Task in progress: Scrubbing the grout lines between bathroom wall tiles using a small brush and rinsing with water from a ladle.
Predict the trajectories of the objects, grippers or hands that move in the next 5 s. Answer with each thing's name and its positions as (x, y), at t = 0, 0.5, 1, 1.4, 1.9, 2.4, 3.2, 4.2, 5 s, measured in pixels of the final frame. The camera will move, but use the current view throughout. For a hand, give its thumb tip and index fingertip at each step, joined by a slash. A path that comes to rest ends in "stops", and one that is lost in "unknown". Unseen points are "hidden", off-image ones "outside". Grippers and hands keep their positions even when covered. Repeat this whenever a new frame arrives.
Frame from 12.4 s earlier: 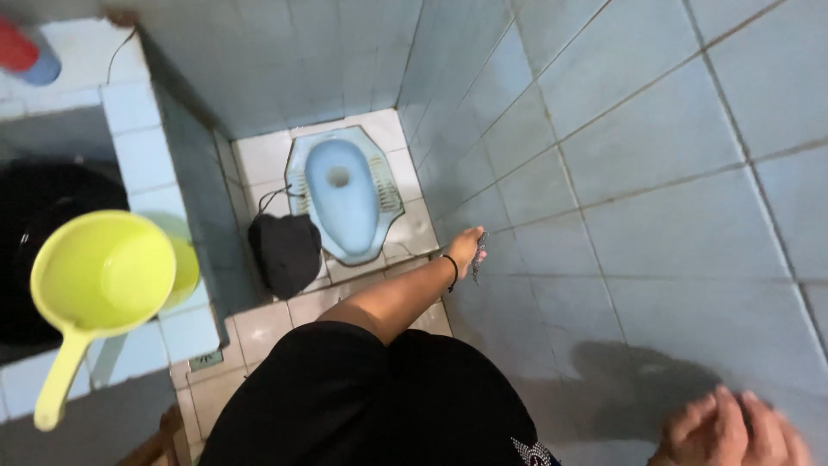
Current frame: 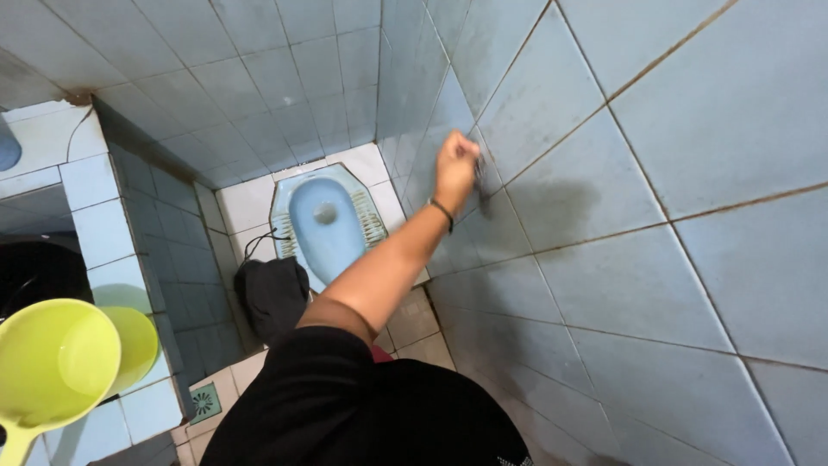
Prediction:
steel wool scrubber: (477, 160) (479, 159) (469, 214) (494, 313) (469, 318) (436, 301) (427, 322) (451, 173) (471, 164)
left hand: (477, 150)/(474, 152) (476, 140)/(475, 145) (462, 192)/(463, 190) (507, 299)/(506, 298) (481, 351)/(490, 303) (437, 310)/(445, 277) (434, 349)/(449, 324) (462, 163)/(455, 158) (479, 147)/(476, 154)

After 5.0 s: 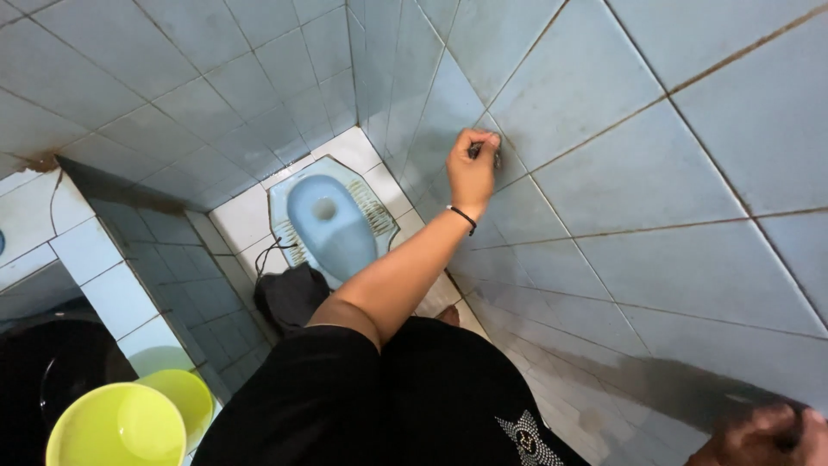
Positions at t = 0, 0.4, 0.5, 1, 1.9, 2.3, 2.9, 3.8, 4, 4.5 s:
steel wool scrubber: (486, 153) (480, 141) (478, 134) (475, 133) (484, 142) (493, 159) (502, 172) (511, 189) (491, 165) (504, 179)
left hand: (492, 134)/(490, 141) (491, 129)/(490, 131) (489, 126)/(489, 130) (482, 119)/(480, 128) (488, 129)/(486, 137) (503, 146)/(498, 154) (507, 152)/(503, 164) (514, 171)/(513, 179) (500, 154)/(498, 164) (507, 161)/(505, 170)

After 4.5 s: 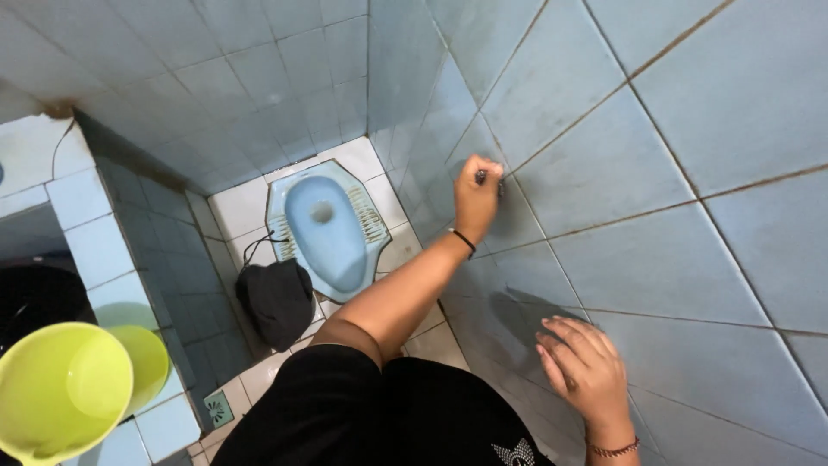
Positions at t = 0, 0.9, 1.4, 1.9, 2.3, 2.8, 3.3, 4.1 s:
steel wool scrubber: (490, 180) (472, 147) (474, 155) (461, 134) (471, 150) (460, 131) (475, 155) (462, 137)
left hand: (495, 163)/(492, 171) (479, 138)/(474, 146) (480, 142)/(475, 149) (471, 129)/(467, 134) (476, 135)/(469, 144) (468, 126)/(462, 135) (482, 139)/(474, 146) (470, 131)/(465, 138)
right hand: (541, 344)/(541, 341) (539, 333)/(538, 334) (538, 330)/(537, 334) stops

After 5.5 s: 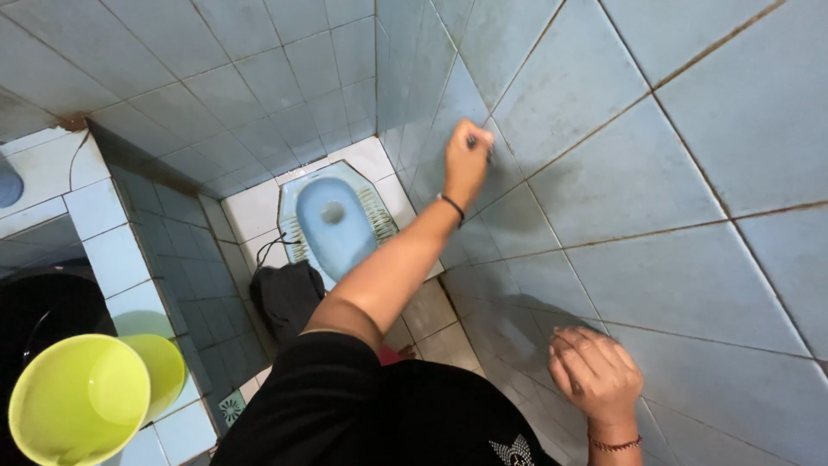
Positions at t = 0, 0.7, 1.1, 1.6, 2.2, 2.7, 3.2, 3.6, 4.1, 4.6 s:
steel wool scrubber: (480, 146) (487, 152) (498, 162) (507, 193) (500, 181) (493, 170) (501, 183) (487, 167) (475, 147) (481, 161)
left hand: (488, 142)/(483, 148) (492, 140)/(486, 148) (503, 150)/(499, 157) (515, 174)/(507, 186) (505, 170)/(498, 180) (501, 161)/(495, 170) (504, 169)/(498, 178) (490, 155)/(487, 161) (482, 141)/(478, 149) (487, 152)/(482, 159)

